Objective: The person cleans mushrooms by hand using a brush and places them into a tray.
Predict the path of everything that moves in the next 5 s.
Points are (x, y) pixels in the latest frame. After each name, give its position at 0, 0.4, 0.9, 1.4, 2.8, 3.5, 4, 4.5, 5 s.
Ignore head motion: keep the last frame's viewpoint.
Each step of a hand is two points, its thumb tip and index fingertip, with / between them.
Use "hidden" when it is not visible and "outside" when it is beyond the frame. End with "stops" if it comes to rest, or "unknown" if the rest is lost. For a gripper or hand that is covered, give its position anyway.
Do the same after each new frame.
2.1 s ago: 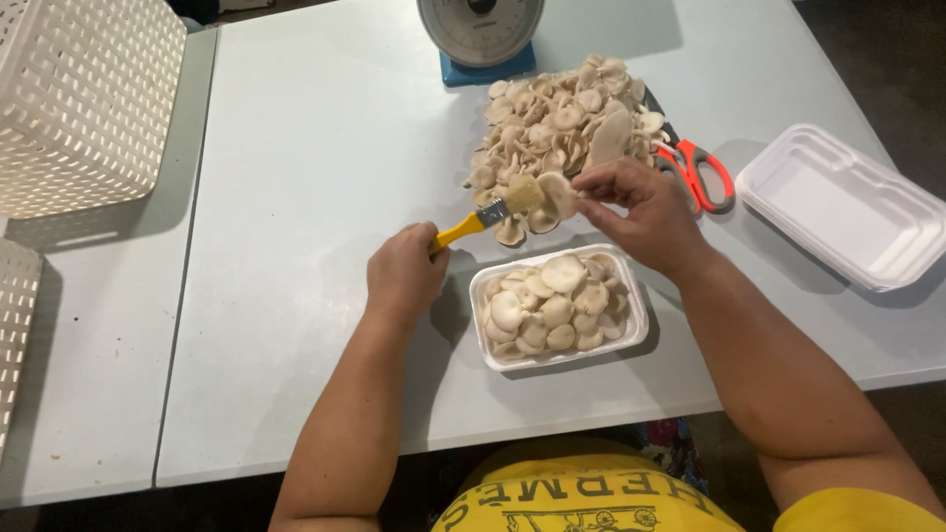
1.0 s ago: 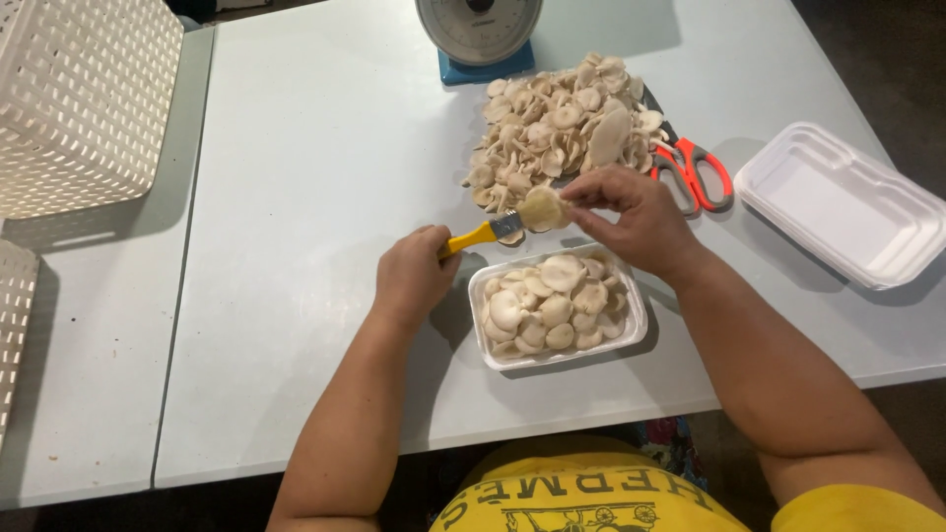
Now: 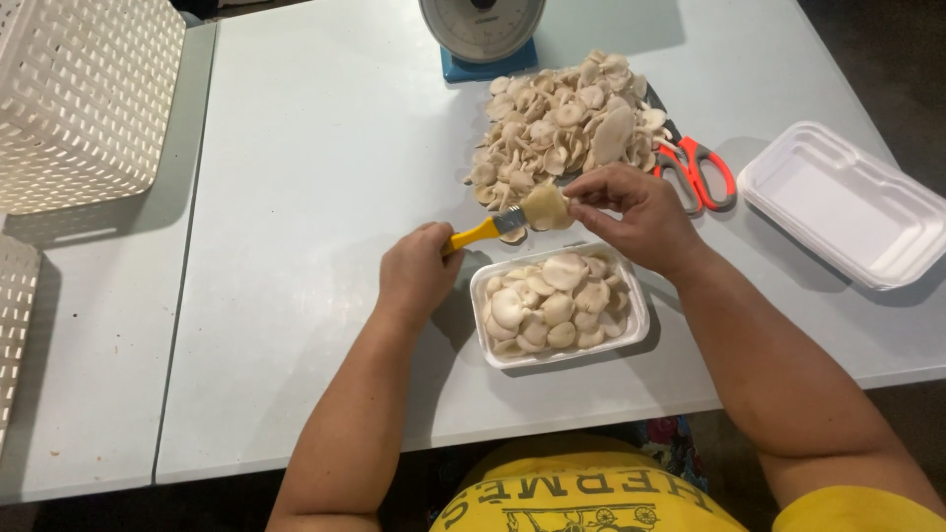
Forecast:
yellow-handled brush: (497, 226) (484, 217) (479, 214) (495, 226) (502, 230) (499, 229) (476, 214) (494, 226) (493, 208)
small oyster mushroom: (548, 205) (559, 197) (558, 195) (545, 207) (549, 211) (555, 198) (564, 188) (563, 186) (545, 210)
left hand: (455, 253)/(452, 250) (443, 250)/(440, 250) (436, 249)/(434, 250) (450, 253)/(450, 250) (458, 255)/(457, 252) (453, 254)/(453, 253) (433, 249)/(431, 250) (450, 254)/(446, 252) (447, 238)/(441, 235)
right hand: (570, 211)/(570, 189) (583, 197)/(585, 171) (580, 201)/(582, 179) (568, 211)/(569, 191) (569, 212)/(569, 195) (577, 202)/(579, 180) (584, 195)/(586, 173) (582, 198)/(584, 176) (566, 221)/(573, 194)

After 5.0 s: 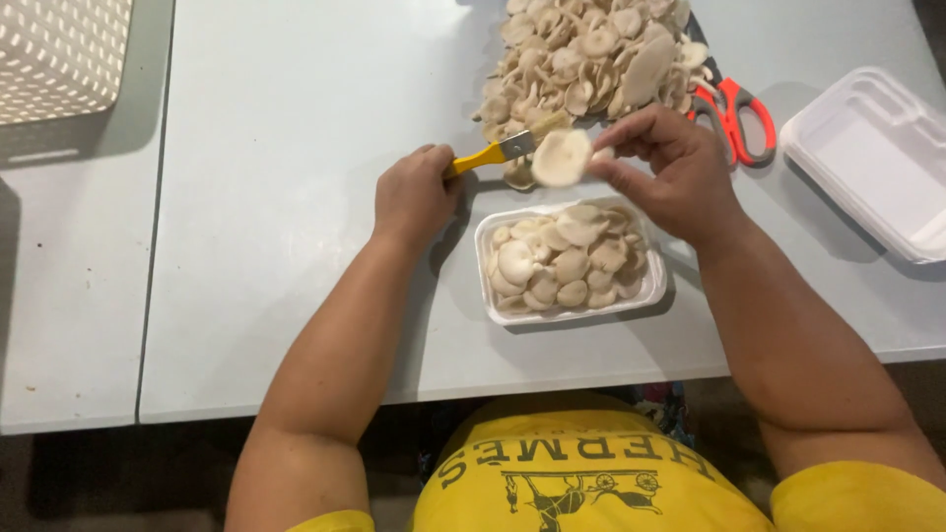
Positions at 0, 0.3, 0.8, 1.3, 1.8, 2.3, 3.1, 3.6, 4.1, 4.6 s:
yellow-handled brush: (504, 151) (511, 152) (509, 155) (508, 157) (508, 156) (507, 158) (496, 152) (494, 154) (526, 146) (478, 118)
small oyster mushroom: (562, 157) (540, 231) (546, 259) (542, 258) (535, 252) (534, 245) (527, 241) stops
large oyster mushroom: (649, 68) (649, 68) (649, 68) (649, 68) (649, 68) (649, 68) (645, 85) (648, 78) (585, 116) (582, 121)
left hand: (452, 182)/(446, 179) (457, 178)/(455, 175) (453, 177)/(453, 173) (453, 180)/(452, 175) (452, 180)/(452, 175) (452, 182)/(451, 176) (442, 176)/(435, 183) (443, 179)/(439, 180) (463, 159)/(463, 165) (427, 150)/(418, 151)
right hand: (590, 168)/(601, 138) (564, 238)/(572, 208) (572, 248)/(560, 238) (571, 265)/(549, 250) (562, 257)/(548, 241) (572, 261)/(549, 243) (660, 105)/(666, 64) (658, 84)/(661, 76) (616, 122)/(607, 98) (613, 124)/(605, 100)

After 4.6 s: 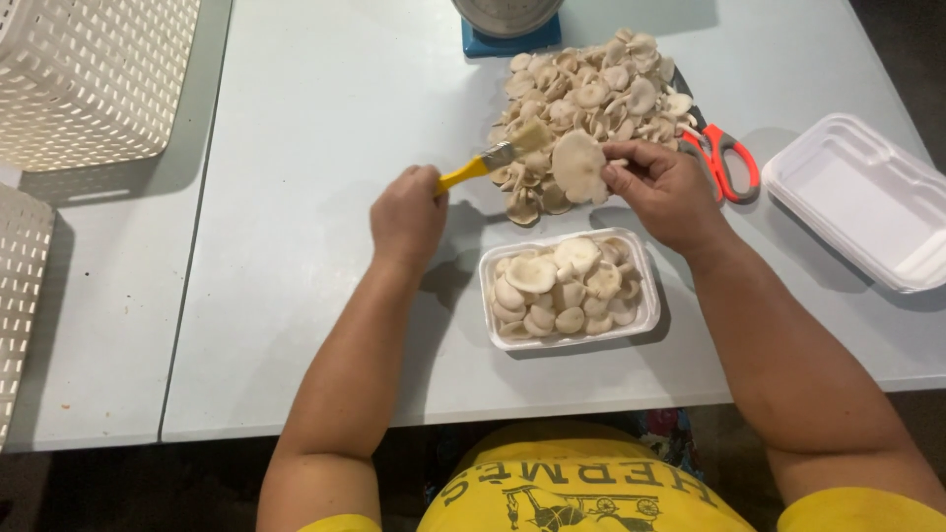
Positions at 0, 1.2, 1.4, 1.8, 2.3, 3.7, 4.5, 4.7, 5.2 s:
yellow-handled brush: (486, 163) (528, 193) (510, 182) (492, 177) (495, 183) (518, 200) (509, 197) (513, 197) (486, 181)
large oyster mushroom: (579, 166) (575, 172) (576, 171) (590, 165) (593, 156) (574, 168) (581, 161) (579, 165) (595, 147)
left hand: (440, 191)/(432, 192) (478, 216)/(479, 214) (464, 214)/(461, 208) (453, 216)/(454, 212) (451, 213)/(449, 211) (470, 217)/(468, 217) (465, 216)/(461, 215) (467, 219)/(463, 216) (446, 213)/(443, 212)
right hand: (609, 168)/(601, 147) (598, 175)/(594, 141) (603, 174)/(603, 139) (612, 167)/(611, 132) (614, 161)/(620, 134) (596, 178)/(600, 167) (597, 173)/(604, 163) (596, 173)/(602, 163) (621, 157)/(623, 143)

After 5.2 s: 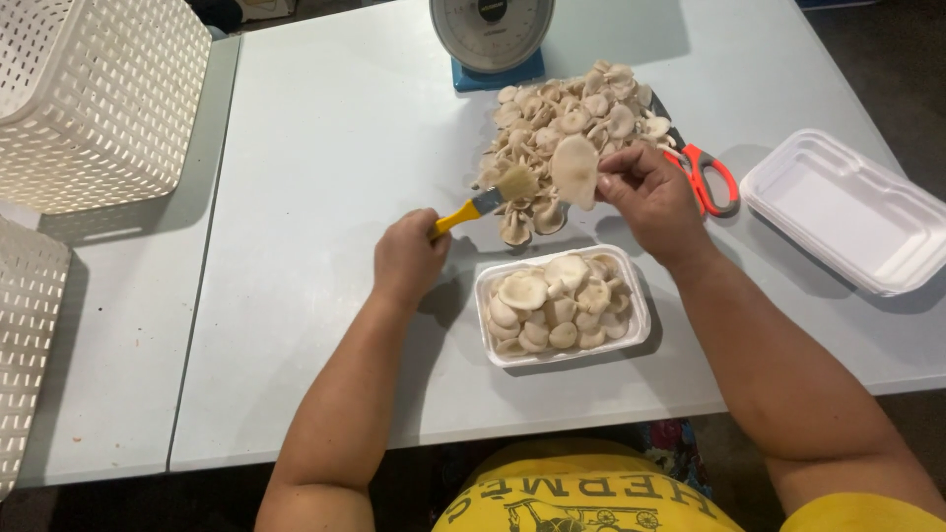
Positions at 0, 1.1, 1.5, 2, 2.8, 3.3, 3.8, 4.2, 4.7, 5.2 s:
yellow-handled brush: (477, 205) (515, 216) (500, 224) (508, 223) (505, 224) (480, 209) (478, 207) (504, 222) (475, 206) (491, 213)
large oyster mushroom: (575, 170) (567, 158) (583, 157) (550, 181) (553, 198) (577, 183) (566, 198) (554, 212) (575, 191) (560, 203)
left hand: (440, 237)/(438, 236) (478, 247)/(475, 244) (455, 251)/(455, 251) (466, 249)/(465, 249) (462, 245)/(460, 246) (439, 239)/(439, 238) (438, 238)/(433, 237) (457, 244)/(458, 243) (434, 237)/(435, 237) (447, 238)/(445, 238)
right hand: (602, 177)/(604, 165) (581, 187)/(597, 172) (601, 174)/(616, 162) (577, 204)/(581, 177) (584, 193)/(583, 178) (605, 177)/(604, 159) (585, 192)/(587, 177) (570, 203)/(565, 190) (593, 184)/(595, 170) (581, 197)/(580, 183)

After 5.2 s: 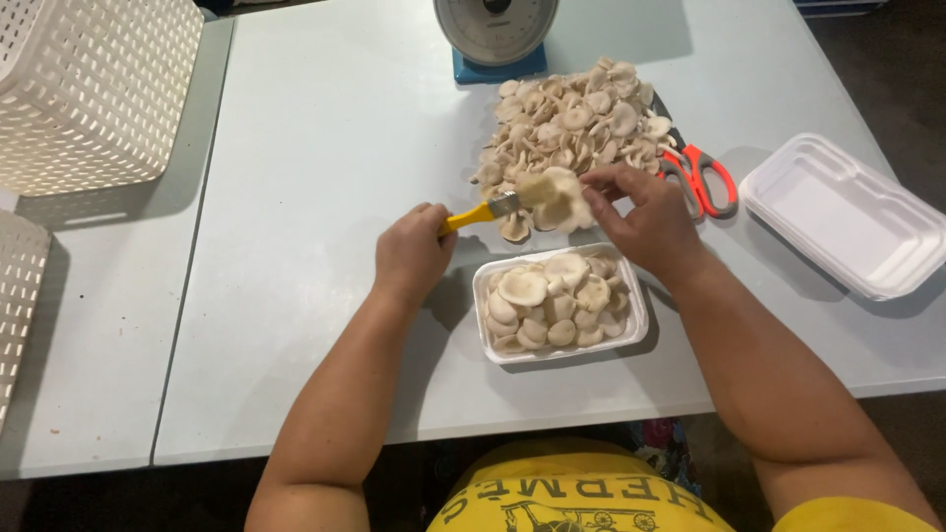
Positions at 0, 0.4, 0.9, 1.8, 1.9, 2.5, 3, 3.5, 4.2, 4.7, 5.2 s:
yellow-handled brush: (492, 208) (490, 209) (464, 195) (467, 195) (477, 203) (466, 192) (504, 214) (484, 201) (483, 201) (487, 206) (509, 220)
left hand: (447, 232)/(445, 232) (449, 233)/(441, 232) (427, 229)/(426, 230) (430, 228)/(430, 230) (441, 229)/(436, 229) (429, 228)/(427, 229) (460, 235)/(461, 235) (449, 234)/(443, 232) (446, 233)/(442, 232) (447, 235)/(447, 235) (466, 240)/(466, 240)

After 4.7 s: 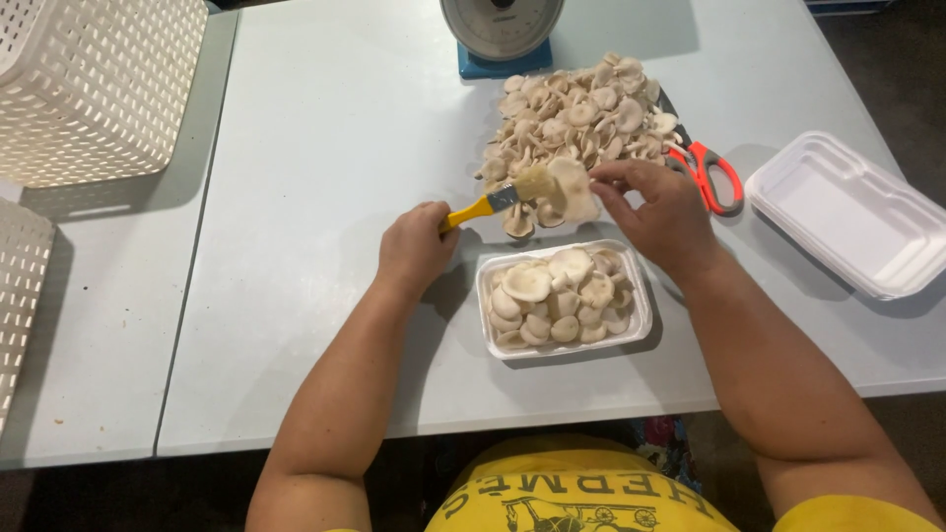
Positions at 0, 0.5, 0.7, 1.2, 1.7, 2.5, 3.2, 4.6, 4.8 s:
yellow-handled brush: (491, 202) (512, 216) (497, 206) (500, 206) (484, 197) (494, 203) (516, 214) (496, 214) (496, 213)
large oyster mushroom: (572, 191) (557, 192) (563, 181) (561, 174) (593, 150) (588, 148) (573, 151) (620, 314) (625, 318)
left hand: (450, 231)/(449, 231) (469, 236)/(469, 237) (457, 231)/(455, 233) (460, 232)/(459, 231) (445, 229)/(443, 230) (453, 235)/(452, 235) (472, 244)/(471, 245) (448, 241)/(440, 249) (448, 240)/(440, 248)
right hand: (592, 187)/(591, 176) (580, 195)/(580, 183) (591, 187)/(590, 175) (581, 190)/(587, 180) (606, 172)/(613, 161) (605, 164)/(610, 153) (594, 174)/(601, 167) (635, 294)/(630, 293) (648, 295)/(644, 294)

